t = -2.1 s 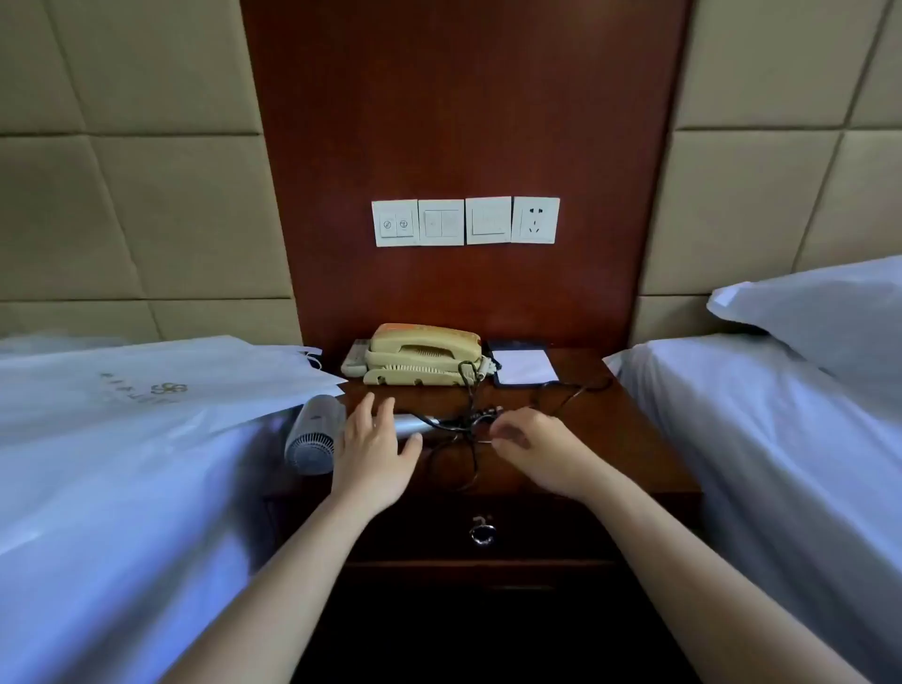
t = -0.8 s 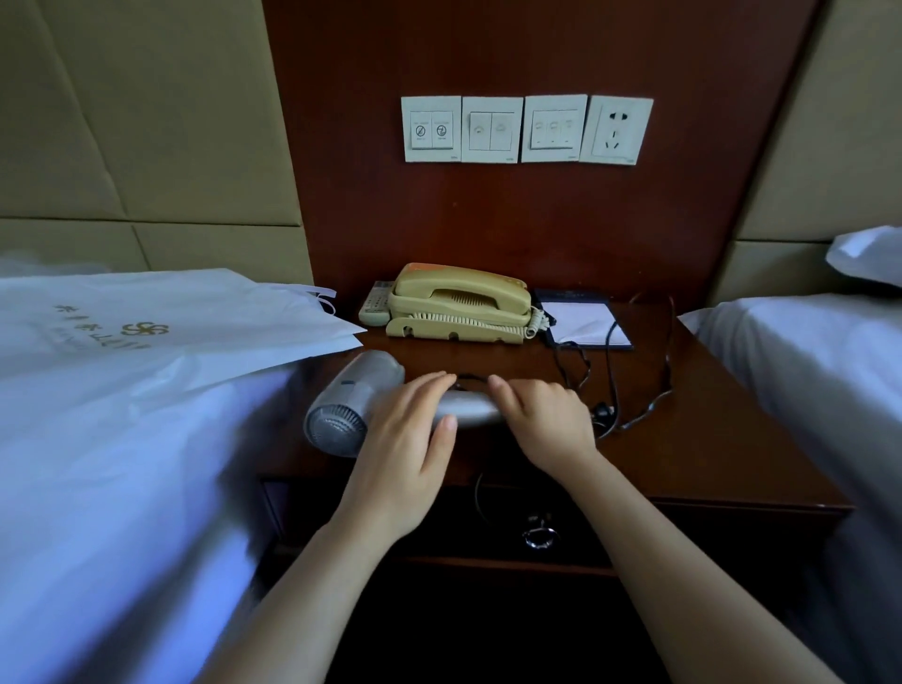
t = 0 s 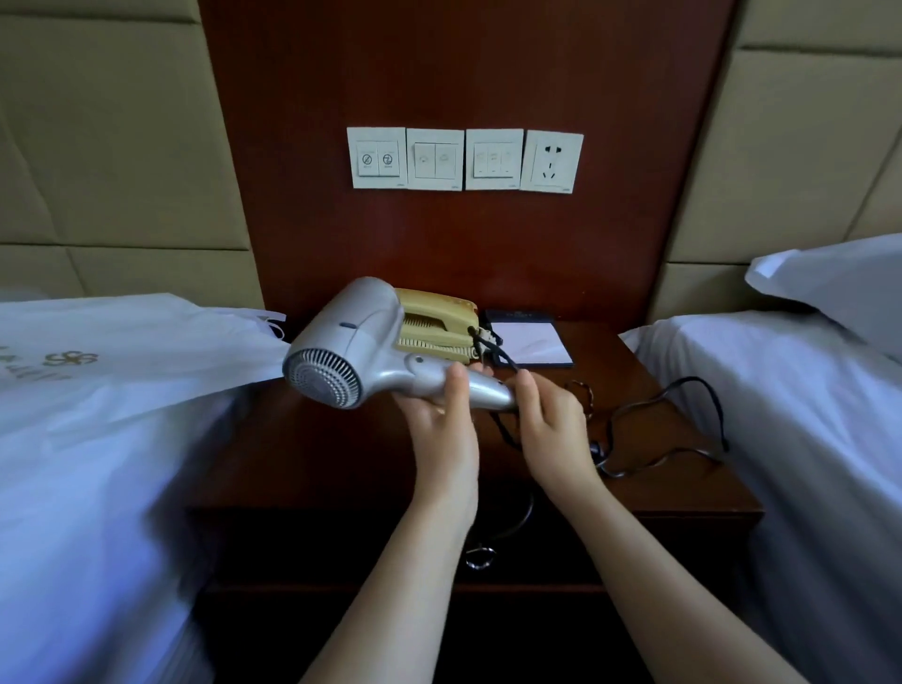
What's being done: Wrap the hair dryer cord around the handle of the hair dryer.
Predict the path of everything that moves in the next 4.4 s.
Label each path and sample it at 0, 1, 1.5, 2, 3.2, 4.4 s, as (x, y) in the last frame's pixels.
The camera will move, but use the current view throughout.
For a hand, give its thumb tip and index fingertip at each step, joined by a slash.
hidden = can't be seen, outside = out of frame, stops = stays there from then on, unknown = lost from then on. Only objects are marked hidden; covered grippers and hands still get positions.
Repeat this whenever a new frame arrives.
silver hair dryer with black cord: (383, 361) (250, 377) (287, 360) (273, 357) (342, 335) (479, 448)
left hand: (462, 359)/(408, 342) (303, 367)/(303, 377) (322, 359)/(319, 359) (307, 363)/(313, 374) (360, 391)/(347, 355) (449, 493)/(451, 479)
right hand: (520, 371)/(501, 403) (412, 403)/(373, 413) (403, 477)/(394, 456) (437, 451)/(454, 509) (448, 407)/(496, 424) (442, 406)/(513, 390)

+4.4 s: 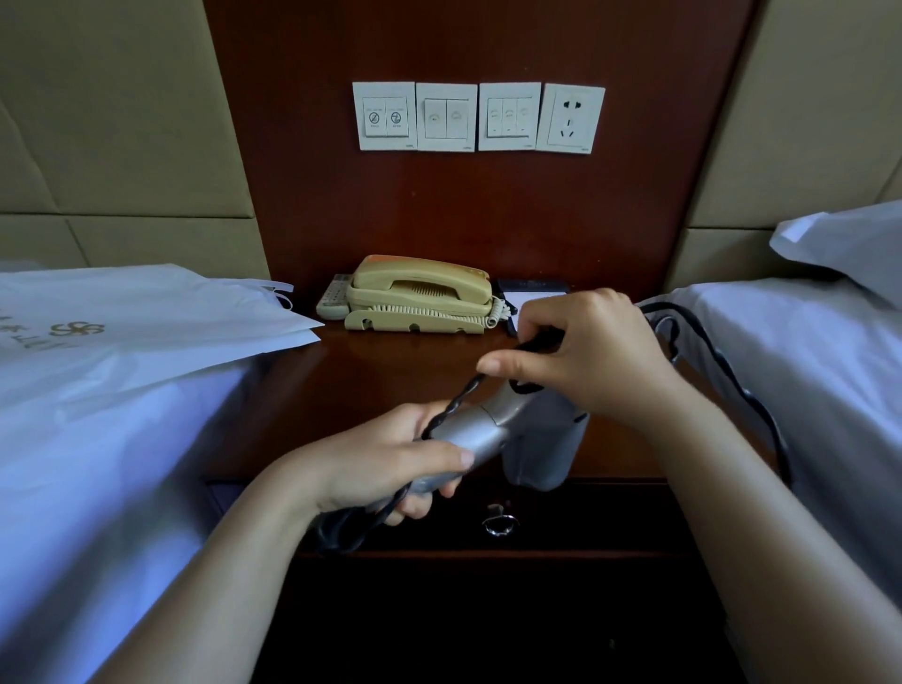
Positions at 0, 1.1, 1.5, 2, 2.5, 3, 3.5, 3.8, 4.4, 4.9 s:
silver hair dryer with black cord: (510, 412) (455, 307) (440, 305) (360, 304) (421, 304) (452, 296) (333, 300) (299, 304) (347, 279) (349, 297)
left hand: (474, 459)/(473, 445) (464, 359)/(468, 397) (428, 359)/(432, 375) (377, 340)/(387, 367) (442, 347)/(445, 382) (464, 348)/(467, 378) (354, 332)/(363, 363) (320, 341)/(331, 371) (373, 332)/(386, 359) (368, 345)/(370, 344)
right hand: (469, 369)/(540, 353) (516, 364)/(520, 414) (512, 369)/(536, 424) (541, 399)/(590, 441) (485, 405)/(474, 415) (477, 349)/(488, 419) (599, 326)/(633, 371) (601, 375)/(609, 418) (478, 407)/(475, 450) (521, 338)/(563, 363)

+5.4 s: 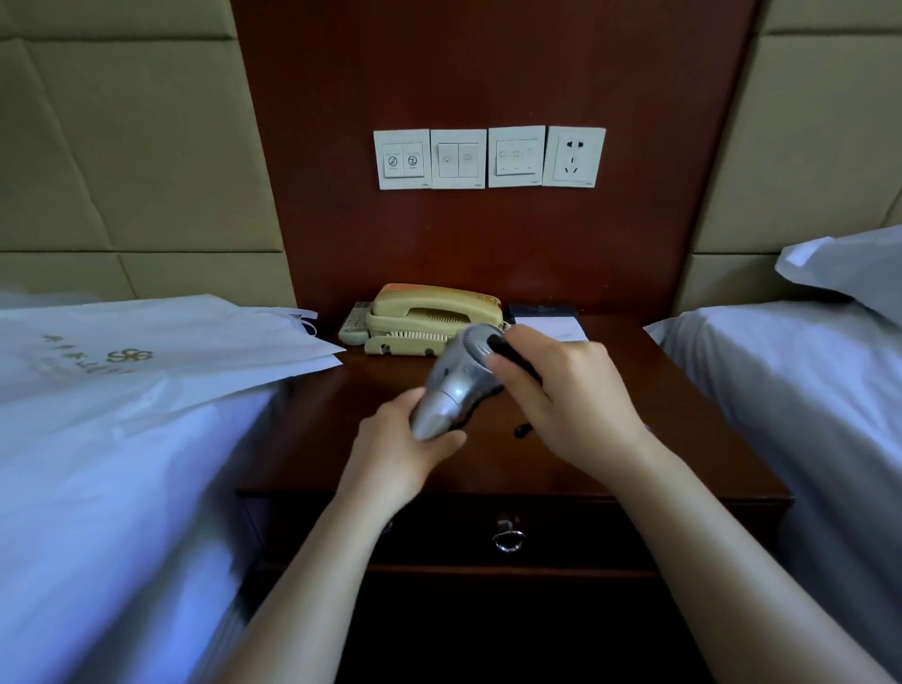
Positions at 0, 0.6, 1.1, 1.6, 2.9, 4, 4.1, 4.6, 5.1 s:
silver hair dryer with black cord: (457, 378) (463, 388) (476, 410) (517, 425) (382, 323) (479, 364) (485, 374) (530, 430) (502, 412)
left hand: (466, 429)/(447, 402) (456, 396)/(435, 424) (438, 430)/(416, 449) (453, 434)/(469, 485) (409, 373)/(393, 353) (487, 379)/(467, 417) (489, 383)/(470, 425) (471, 412)/(468, 437) (443, 416)/(449, 457)
right hand: (490, 351)/(508, 369) (470, 349)/(491, 340) (545, 329)/(590, 370) (548, 401)/(584, 433) (545, 401)/(488, 444) (487, 378)/(491, 400) (494, 372)/(504, 393) (545, 326)/(561, 341) (571, 364)/(581, 406)

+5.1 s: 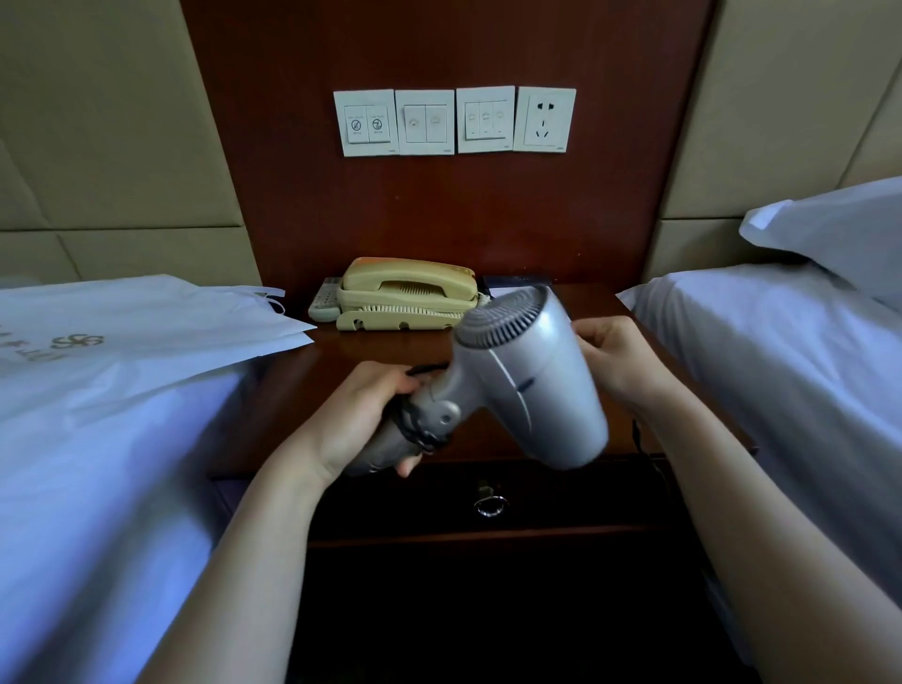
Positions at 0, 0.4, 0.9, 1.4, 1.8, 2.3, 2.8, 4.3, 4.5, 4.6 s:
silver hair dryer with black cord: (479, 378) (379, 305) (381, 320) (446, 347) (480, 352) (430, 346) (506, 370) (566, 342) (476, 286) (443, 274)
left hand: (419, 385)/(427, 425) (354, 349)/(396, 365) (392, 361)/(383, 365) (452, 410)/(431, 372) (460, 363)/(447, 388) (402, 353)/(414, 371) (482, 366)/(489, 390) (514, 359)/(542, 419) (435, 326)/(497, 358) (411, 320)/(467, 349)
right hand: (547, 329)/(557, 370) (506, 370)/(540, 415) (456, 442)/(506, 461) (443, 412)/(472, 432) (457, 434)/(478, 443) (567, 448)/(613, 477) (592, 548)/(649, 588) (647, 317)/(665, 366) (623, 349)/(645, 396) (610, 367)/(641, 416)

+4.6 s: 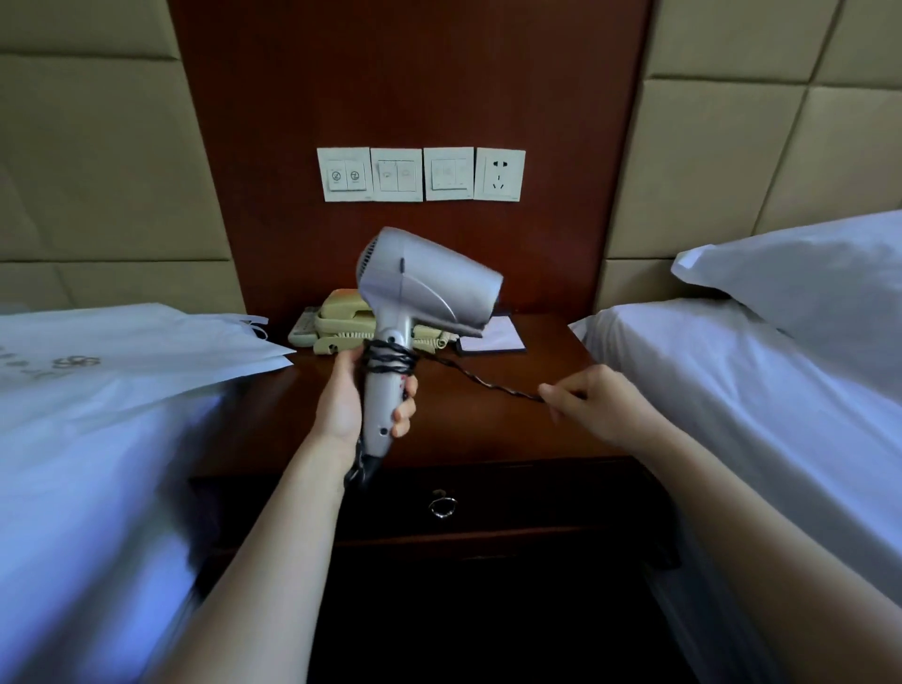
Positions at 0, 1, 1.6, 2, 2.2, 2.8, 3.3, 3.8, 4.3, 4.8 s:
silver hair dryer with black cord: (397, 306) (415, 385) (391, 380) (393, 405) (413, 402) (451, 445) (356, 334) (288, 331) (383, 371) (442, 405)
left hand: (371, 343)/(416, 366) (422, 408)/(399, 373) (347, 371)/(364, 387) (350, 389)/(362, 416) (368, 397)/(378, 418) (389, 414)/(416, 422) (312, 357)/(350, 406) (258, 368)/(298, 392) (290, 335)/(371, 382) (389, 380)/(385, 432)
right hand: (536, 383)/(561, 423) (394, 345)/(414, 377) (393, 370)/(442, 372) (529, 408)/(580, 424) (524, 378)/(568, 420) (482, 259)/(502, 307) (464, 353)/(477, 384) (410, 441)/(429, 467) (326, 320)/(348, 360) (364, 327)/(385, 359)

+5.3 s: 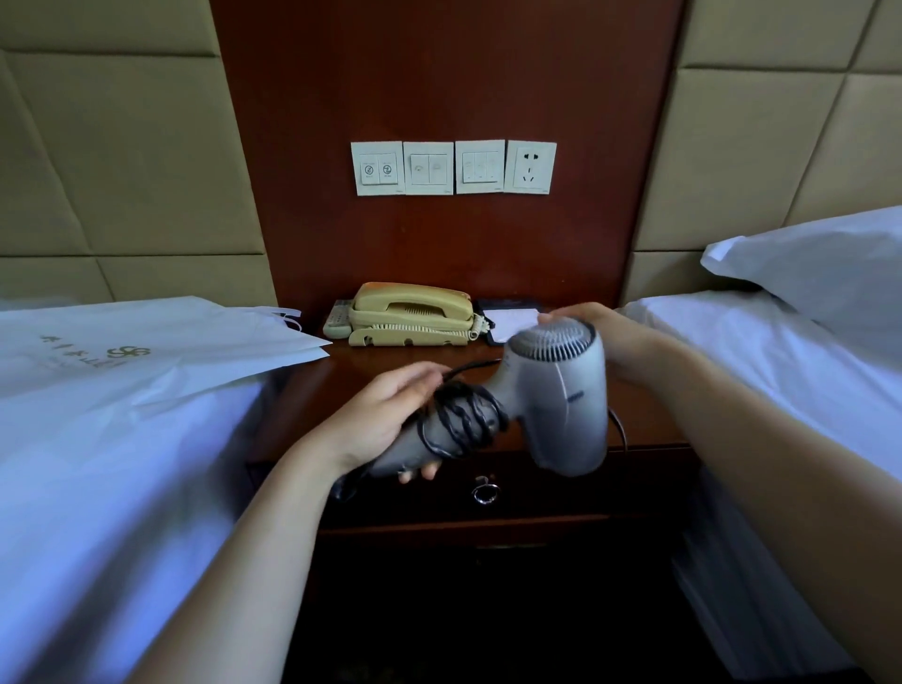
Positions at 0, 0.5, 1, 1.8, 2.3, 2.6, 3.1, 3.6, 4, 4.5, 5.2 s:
silver hair dryer with black cord: (513, 392) (429, 318) (429, 341) (514, 413) (495, 370) (433, 321) (385, 326) (444, 338) (520, 385) (536, 390) (534, 408)
left hand: (442, 374)/(460, 390) (377, 358)/(407, 369) (373, 331)/(401, 381) (453, 385)/(451, 419) (421, 366)/(442, 365) (370, 357)/(398, 358) (387, 358)/(367, 365) (444, 371)/(419, 357) (538, 404)/(501, 389) (511, 382)/(507, 382) (481, 389)/(488, 416)
right hand: (524, 334)/(538, 356) (491, 414)/(516, 460) (431, 393)/(452, 416) (464, 348)/(490, 360) (548, 358)/(563, 372) (534, 400)/(555, 444) (501, 394)/(534, 428) (506, 345)/(530, 379) (497, 328)/(520, 359) (514, 331)/(551, 354) (552, 328)/(576, 353)

